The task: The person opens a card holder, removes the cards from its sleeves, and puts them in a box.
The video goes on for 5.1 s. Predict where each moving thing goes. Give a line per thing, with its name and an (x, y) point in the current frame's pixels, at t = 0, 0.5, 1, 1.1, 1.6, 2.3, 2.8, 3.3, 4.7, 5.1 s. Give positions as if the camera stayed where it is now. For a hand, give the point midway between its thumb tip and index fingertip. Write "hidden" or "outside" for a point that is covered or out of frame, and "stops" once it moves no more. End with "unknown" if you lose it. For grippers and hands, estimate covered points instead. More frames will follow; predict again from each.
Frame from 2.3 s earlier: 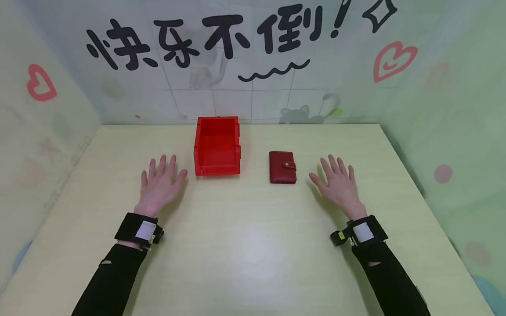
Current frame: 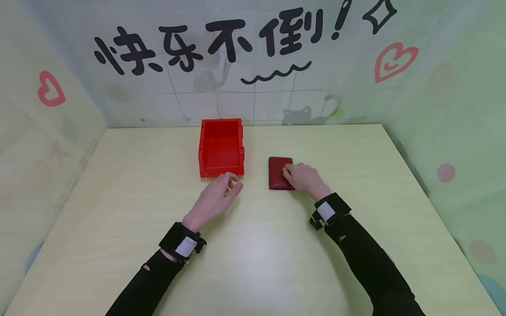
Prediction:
dark red card holder: (281, 173) (268, 193) (264, 203) (265, 203) (265, 204) (265, 203) (265, 203) (266, 203) (253, 205) (250, 206)
left hand: (237, 184) (251, 189) (255, 194) (255, 195) (255, 196) (256, 195) (261, 194) (264, 194) (237, 185) (230, 188)
right hand: (283, 175) (271, 193) (269, 202) (269, 202) (270, 202) (283, 200) (292, 202) (278, 193) (266, 194) (266, 194)

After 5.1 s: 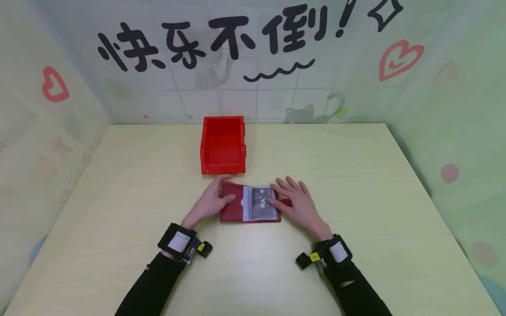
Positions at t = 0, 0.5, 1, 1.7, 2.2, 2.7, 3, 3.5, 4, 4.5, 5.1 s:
black VIP card: (263, 204) (263, 204) (263, 204) (263, 204) (262, 203) (258, 204) (251, 203) (239, 201) (232, 179) (228, 158) (230, 149)
left hand: (231, 185) (237, 192) (248, 195) (248, 192) (247, 194) (249, 198) (243, 197) (234, 191) (227, 171) (221, 151) (223, 143)

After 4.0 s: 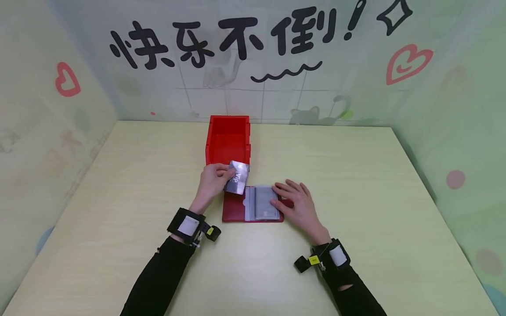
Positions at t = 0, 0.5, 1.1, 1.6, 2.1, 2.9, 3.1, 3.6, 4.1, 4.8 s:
black VIP card: (236, 177) (232, 157) (235, 148) (237, 152) stops
left hand: (231, 170) (226, 150) (228, 142) (234, 149) (238, 159) (238, 160) (245, 177) (253, 200) (253, 199) (250, 193)

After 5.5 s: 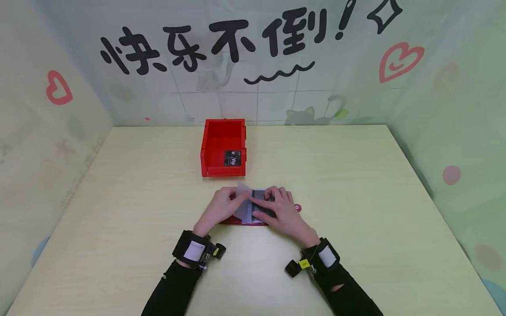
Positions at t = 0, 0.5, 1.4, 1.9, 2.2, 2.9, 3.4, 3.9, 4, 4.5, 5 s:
black chip card: (263, 205) (263, 205) (258, 207) (257, 207) (255, 206) (249, 206) (242, 205) (236, 202) (235, 201) (227, 184) (228, 166)
left hand: (246, 193) (233, 191) (246, 200) (245, 199) (242, 198) (240, 200) (234, 194) (229, 190) (228, 189) (219, 174) (219, 159)
right hand: (250, 204) (263, 195) stops

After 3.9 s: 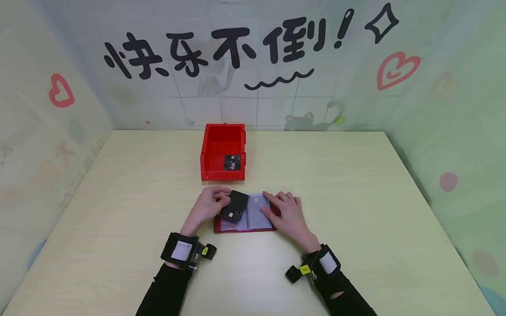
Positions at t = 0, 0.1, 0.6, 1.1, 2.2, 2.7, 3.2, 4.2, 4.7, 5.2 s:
black chip card: (235, 206) (234, 205) (226, 188) (228, 170) (232, 158) (232, 162) stops
left hand: (228, 194) (227, 193) (219, 178) (219, 163) (228, 157) (231, 167) (232, 167) (238, 206) (238, 206) (238, 199)

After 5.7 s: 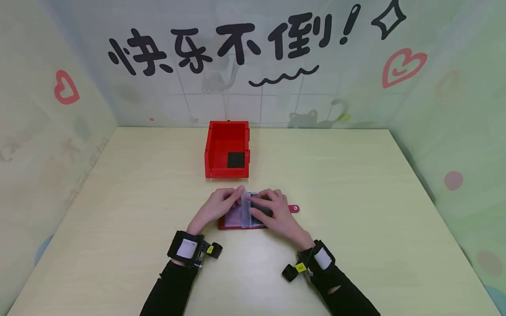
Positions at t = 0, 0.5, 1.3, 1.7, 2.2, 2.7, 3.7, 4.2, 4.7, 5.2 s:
black chip card: (260, 209) (260, 209) (260, 209) (260, 209) (263, 209) (263, 209) (254, 209) (250, 208) (239, 203) (233, 182)
left hand: (241, 195) (236, 195) (235, 194) (246, 199) (248, 198) (248, 198) (244, 202) (243, 205) (234, 194) (226, 175)
right hand: (247, 203) (261, 198) stops

